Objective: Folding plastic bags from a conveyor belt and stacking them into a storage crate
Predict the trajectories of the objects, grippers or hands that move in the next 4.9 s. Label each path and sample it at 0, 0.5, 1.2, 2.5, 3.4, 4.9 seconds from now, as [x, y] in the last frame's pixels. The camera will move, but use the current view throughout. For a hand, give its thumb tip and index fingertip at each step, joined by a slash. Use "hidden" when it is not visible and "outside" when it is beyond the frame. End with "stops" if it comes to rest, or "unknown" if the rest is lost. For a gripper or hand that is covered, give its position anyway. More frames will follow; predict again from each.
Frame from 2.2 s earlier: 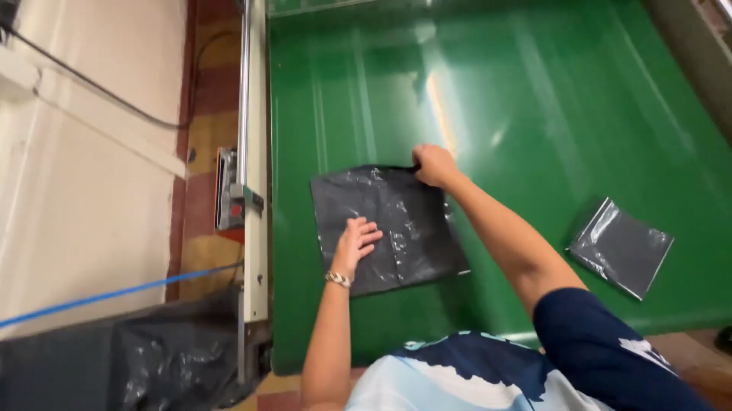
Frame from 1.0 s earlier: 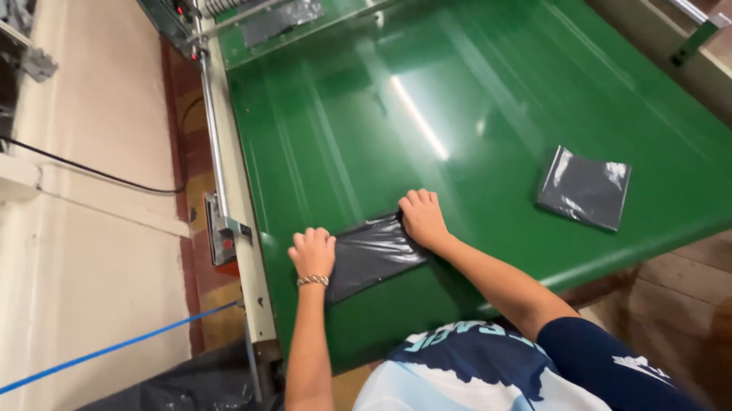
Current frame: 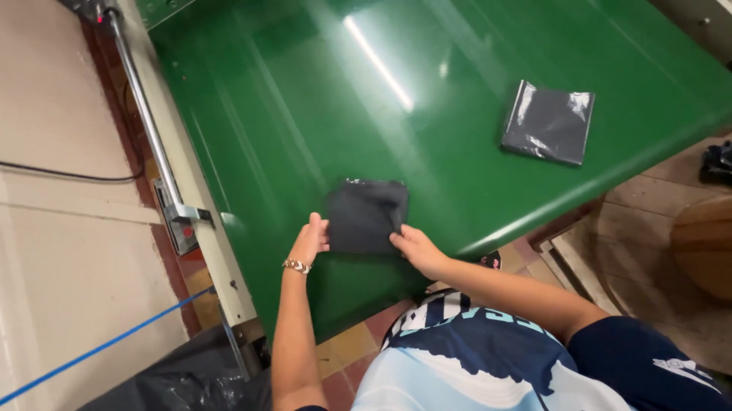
black plastic bag: [366, 217] [380, 221] [528, 125] [614, 280] outside outside
left hand: [317, 212]/[329, 222] [360, 215]/[351, 214] [529, 100]/[515, 106] [686, 273]/[691, 235] outside [679, 318]/[661, 310]
right hand: [391, 234]/[385, 239] [401, 226]/[400, 225] [585, 104]/[611, 72] [705, 290]/[700, 274] outside outside

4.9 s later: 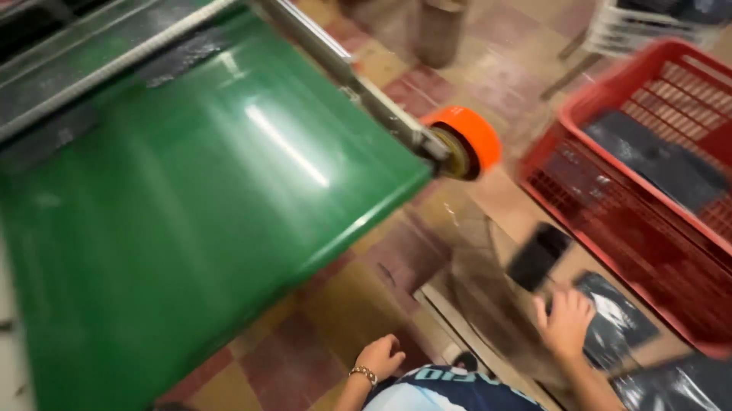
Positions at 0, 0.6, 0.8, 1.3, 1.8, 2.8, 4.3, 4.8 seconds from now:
black plastic bag: [183, 63] [183, 63] [183, 63] [277, 200] [271, 196] [289, 201] [278, 212] [279, 216]
left hand: [402, 354]/[397, 349] [292, 375]/[291, 365] [292, 372]/[285, 357] [295, 304]/[284, 283] [287, 280]/[278, 278] [229, 199]/[224, 204] [284, 218]/[262, 202] [277, 264]/[253, 241]
right hand: [536, 299]/[554, 292] [309, 295]/[310, 289] [319, 262]/[321, 252] [341, 205]/[363, 185] [351, 216]/[352, 190] [296, 150]/[308, 141] [260, 217]/[250, 197] [303, 196]/[304, 163]

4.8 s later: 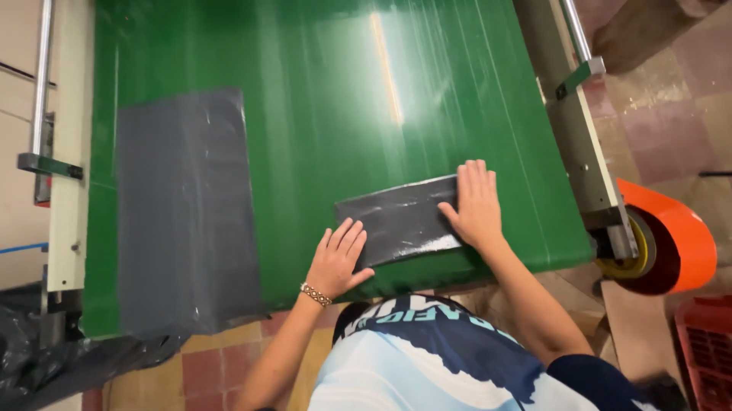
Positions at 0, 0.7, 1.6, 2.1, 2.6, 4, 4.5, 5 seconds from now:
black plastic bag: [406, 220] [442, 220] [436, 224] stops
black plastic bag: [186, 211] [186, 211] [186, 211] [186, 213] [188, 188] [220, 164] [217, 192] [210, 195]
left hand: [378, 272]/[365, 232] [411, 196]/[414, 206] [251, 315]/[241, 297] [164, 331]/[156, 321] [123, 308]/[133, 293] [127, 147]/[147, 152] [123, 183]/[115, 179] [157, 204]/[127, 175]
right hand: [439, 204]/[461, 168] [467, 234]/[456, 231] [307, 316]/[282, 310] [258, 326]/[210, 318] [229, 251]/[224, 249] [197, 109]/[205, 93] [214, 204]/[202, 196] [182, 197]/[186, 155]

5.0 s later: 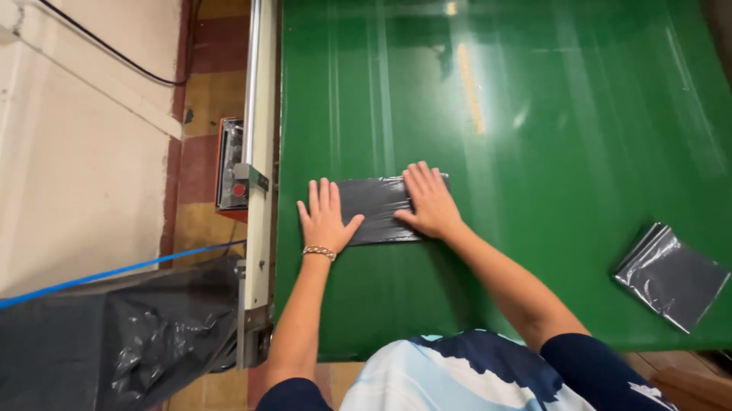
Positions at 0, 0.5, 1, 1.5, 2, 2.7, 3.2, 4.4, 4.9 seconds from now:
black plastic bag: [377, 210] [385, 214] [411, 246] [423, 242] [477, 254] [698, 277] [663, 271] outside outside
left hand: [361, 218]/[334, 185] [350, 249]/[346, 252] [391, 251]/[396, 257] [394, 237]/[384, 235] [466, 250]/[457, 246] [684, 254]/[658, 247] [654, 253]/[642, 230] outside outside
right hand: [393, 214]/[404, 171] [376, 266]/[362, 232] [427, 289]/[424, 294] [438, 252]/[431, 247] [491, 267]/[489, 259] outside [703, 283]/outside outside outside

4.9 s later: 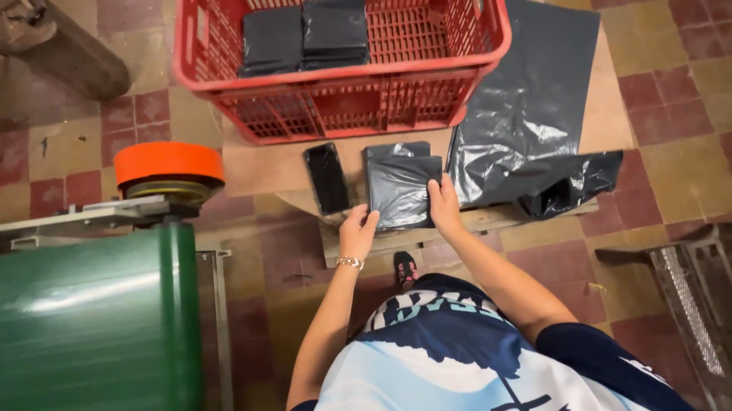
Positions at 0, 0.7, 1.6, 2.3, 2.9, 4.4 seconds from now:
black plastic bag: [404, 191] [399, 169] [396, 173] [383, 178] stops
left hand: [377, 213]/[370, 206] [411, 163]/[398, 134] [412, 172]/[398, 142] [328, 315]/[318, 306] outside [109, 375]/[62, 384]
right hand: [434, 183]/[431, 177] [421, 157]/[427, 154] [409, 167]/[410, 146] [347, 261]/[334, 246] outside [143, 339]/[130, 319]

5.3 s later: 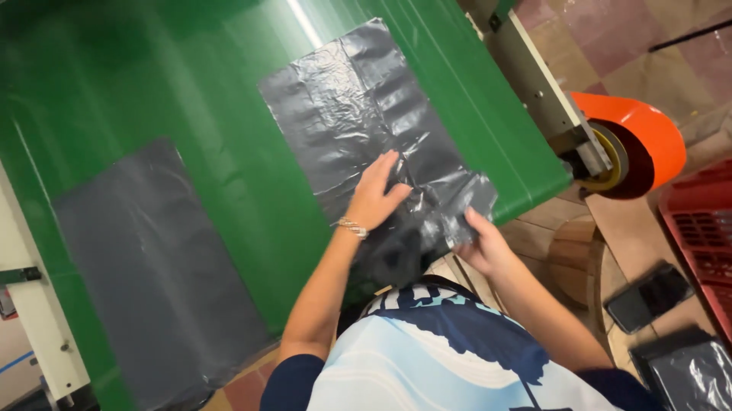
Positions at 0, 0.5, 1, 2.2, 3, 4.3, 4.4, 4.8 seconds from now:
black plastic bag: [372, 148] [342, 101] [345, 89] [359, 115] [374, 141] [377, 159] stops
left hand: [410, 187]/[396, 154] [300, 146]/[300, 152] [308, 132]/[305, 124] [342, 130]/[323, 103] [369, 205]/[355, 204] [184, 372]/[178, 380] [162, 405]/outside [169, 392]/[166, 400]
right hand: [463, 203]/[448, 204] [363, 21]/[356, 38] [370, 52]/[374, 21] [348, 115]/[338, 97] [369, 205]/[355, 192] [290, 348]/[249, 360] [284, 350]/[229, 380] [245, 372]/[207, 382]

